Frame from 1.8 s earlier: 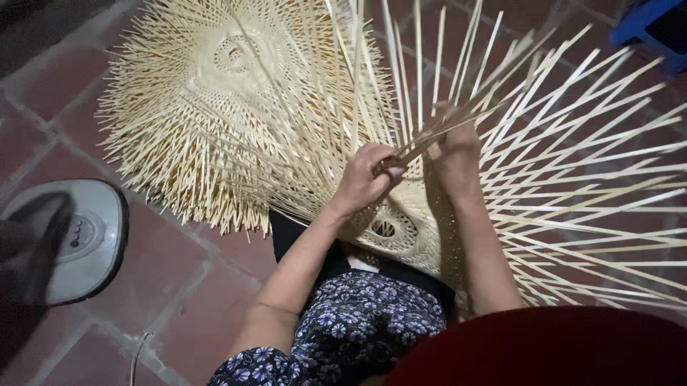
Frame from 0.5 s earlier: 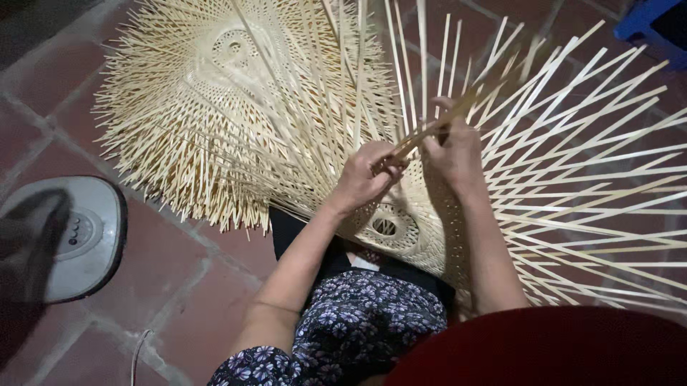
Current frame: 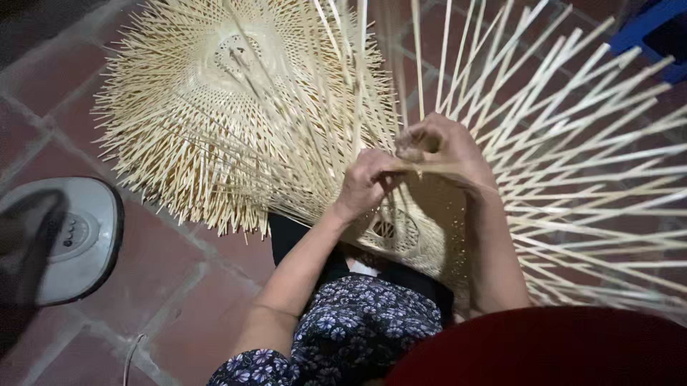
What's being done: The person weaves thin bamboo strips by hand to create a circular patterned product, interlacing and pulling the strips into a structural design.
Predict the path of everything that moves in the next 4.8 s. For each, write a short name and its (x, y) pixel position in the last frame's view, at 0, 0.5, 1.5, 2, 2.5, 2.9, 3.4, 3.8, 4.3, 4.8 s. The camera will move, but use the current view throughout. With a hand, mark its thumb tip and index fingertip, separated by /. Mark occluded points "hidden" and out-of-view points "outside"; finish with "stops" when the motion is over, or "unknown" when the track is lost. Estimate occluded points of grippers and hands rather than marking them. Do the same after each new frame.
partly woven circular bamboo piece with long loose strips: (403, 214) (401, 216) (417, 176) (454, 129) (395, 206) (389, 216) (387, 218) stops
left hand: (406, 172)/(406, 168) (397, 161)/(395, 159) (390, 100)/(384, 108) (437, 83)/(422, 83) (398, 172)/(390, 150) (414, 183)/(401, 169) (403, 180)/(404, 179) (400, 177)/(393, 168) (393, 174)/(395, 173) (395, 173)/(393, 167)
right hand: (399, 155)/(403, 141) (444, 174)/(421, 156) (477, 94)/(472, 84) (528, 75)/(524, 77) (437, 152)/(437, 135) (436, 159)/(436, 148) (407, 167)/(409, 159) (433, 165)/(429, 156) (421, 152)/(426, 149) (432, 179)/(425, 171)

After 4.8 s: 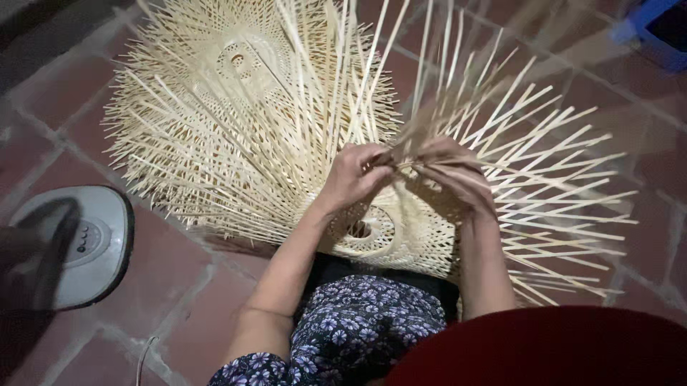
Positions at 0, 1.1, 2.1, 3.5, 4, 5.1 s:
left hand: (393, 170)/(391, 164) (393, 172)/(393, 170) (387, 160)/(386, 142) (407, 177)/(401, 177) (397, 179)/(393, 162) (400, 181)/(395, 178)
right hand: (430, 174)/(422, 167) (395, 158)/(399, 154) (408, 146)/(416, 130) (387, 165)/(393, 152) (439, 164)/(436, 152) (411, 151)/(416, 146)

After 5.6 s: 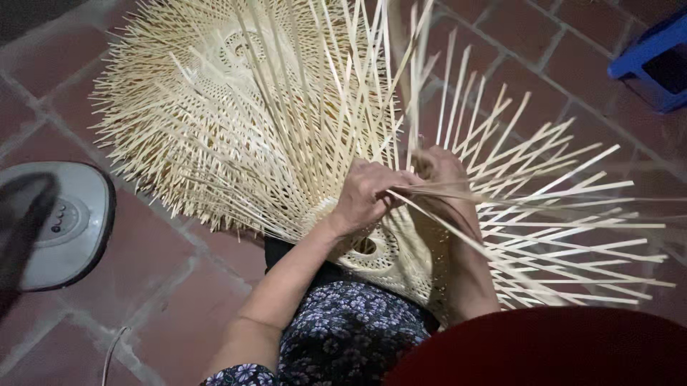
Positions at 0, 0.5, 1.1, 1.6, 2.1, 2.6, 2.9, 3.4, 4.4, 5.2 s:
partly woven circular bamboo piece with long loose strips: (384, 231) (383, 228) (383, 225) (383, 225) (385, 227) (390, 223) stops
left hand: (411, 192)/(408, 187) (397, 185)/(392, 173) (394, 179)/(386, 178) (393, 181)/(386, 174) (392, 179)/(387, 173) (367, 155)/(348, 141) (372, 163)/(357, 144) (388, 179)/(386, 166) (392, 178)/(392, 175) (405, 177)/(403, 172)
right hand: (400, 175)/(404, 165) (439, 178)/(425, 170) (415, 158)/(413, 156) (411, 172)/(413, 170) (409, 152)/(419, 140) (422, 151)/(425, 140) (421, 149)/(421, 141) (418, 147)/(413, 148) (426, 153)/(429, 128) (401, 168)/(409, 158)

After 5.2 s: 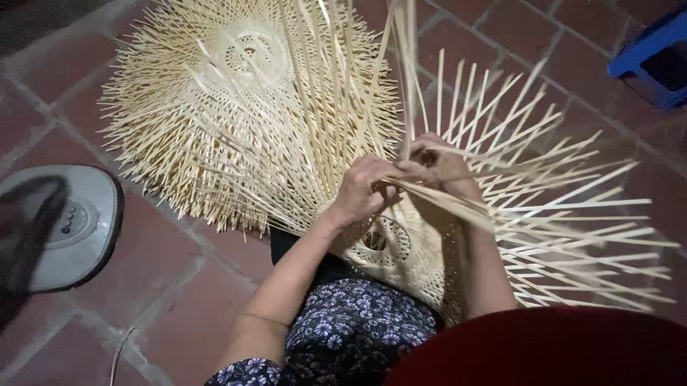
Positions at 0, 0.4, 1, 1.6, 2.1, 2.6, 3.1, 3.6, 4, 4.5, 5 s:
partly woven circular bamboo piece with long loose strips: (393, 225) (392, 225) (392, 223) (391, 222) (392, 222) (394, 222) (394, 221) (395, 221) (442, 131) (390, 179) (352, 202)
left hand: (406, 181)/(403, 176) (393, 183)/(389, 179) (397, 177)/(393, 173) (390, 167)/(384, 163) (398, 177)/(395, 176) (401, 182)/(394, 172) (390, 171)/(382, 171) (371, 161)/(355, 145) (419, 42)/(406, 35) (408, 124)/(398, 113) (404, 179)/(398, 161)
right hand: (402, 173)/(409, 163) (437, 165)/(429, 153) (396, 155)/(402, 152) (442, 178)/(426, 167) (401, 142)/(403, 133) (388, 169)/(392, 163) (433, 181)/(431, 177) (419, 137)/(417, 139) (545, 39)/(550, 4) (502, 120)/(503, 100) (415, 140)/(417, 129)

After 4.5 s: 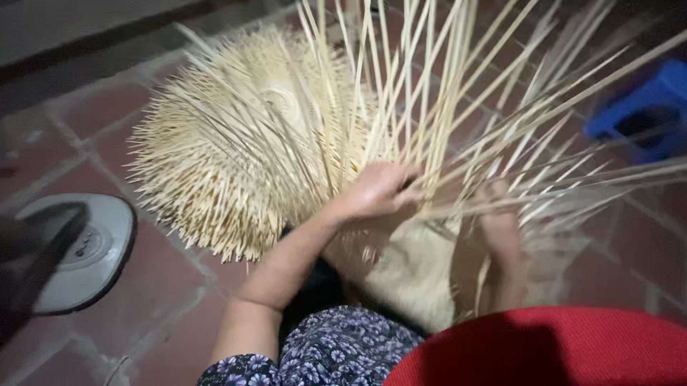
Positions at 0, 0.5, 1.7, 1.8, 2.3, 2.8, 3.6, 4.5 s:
partly woven circular bamboo piece with long loose strips: (406, 244) (369, 263) (391, 269) (392, 270) (396, 283) stops
left hand: (425, 197)/(416, 187) (419, 246)/(414, 230) (417, 240)/(422, 239) (413, 238)/(409, 240) (414, 249)/(415, 246) (411, 243)/(411, 231) (416, 253)/(416, 249) (411, 245)/(415, 238)
right hand: (509, 204)/(509, 186) (430, 213)/(432, 204) (445, 222)/(450, 224) (445, 227)/(444, 224) (427, 230)/(426, 235) (430, 243)/(428, 233) (409, 236)/(415, 230) (440, 229)/(443, 220)

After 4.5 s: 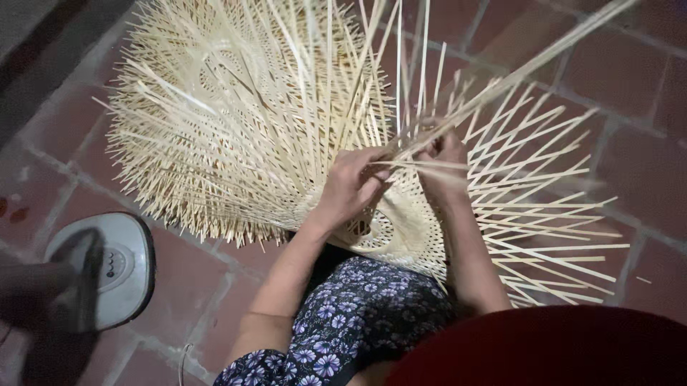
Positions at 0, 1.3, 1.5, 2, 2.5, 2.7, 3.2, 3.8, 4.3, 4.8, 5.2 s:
left hand: (386, 169)/(389, 159) (396, 166)/(376, 152) (398, 170)/(395, 168) (403, 170)/(396, 168) (389, 161)/(387, 151) (384, 164)/(385, 154) (383, 166)/(380, 152) (376, 161)/(385, 155) (380, 167)/(384, 159) (383, 170)/(381, 157) (392, 173)/(390, 155)
right hand: (415, 138)/(415, 126) (424, 136)/(426, 129) (396, 152)/(403, 139) (399, 150)/(410, 134) (462, 167)/(435, 158) (476, 165)/(438, 156) (482, 173)/(433, 157) (409, 137)/(415, 140) (406, 158)/(405, 151) (450, 183)/(428, 181) (408, 126)/(412, 109)

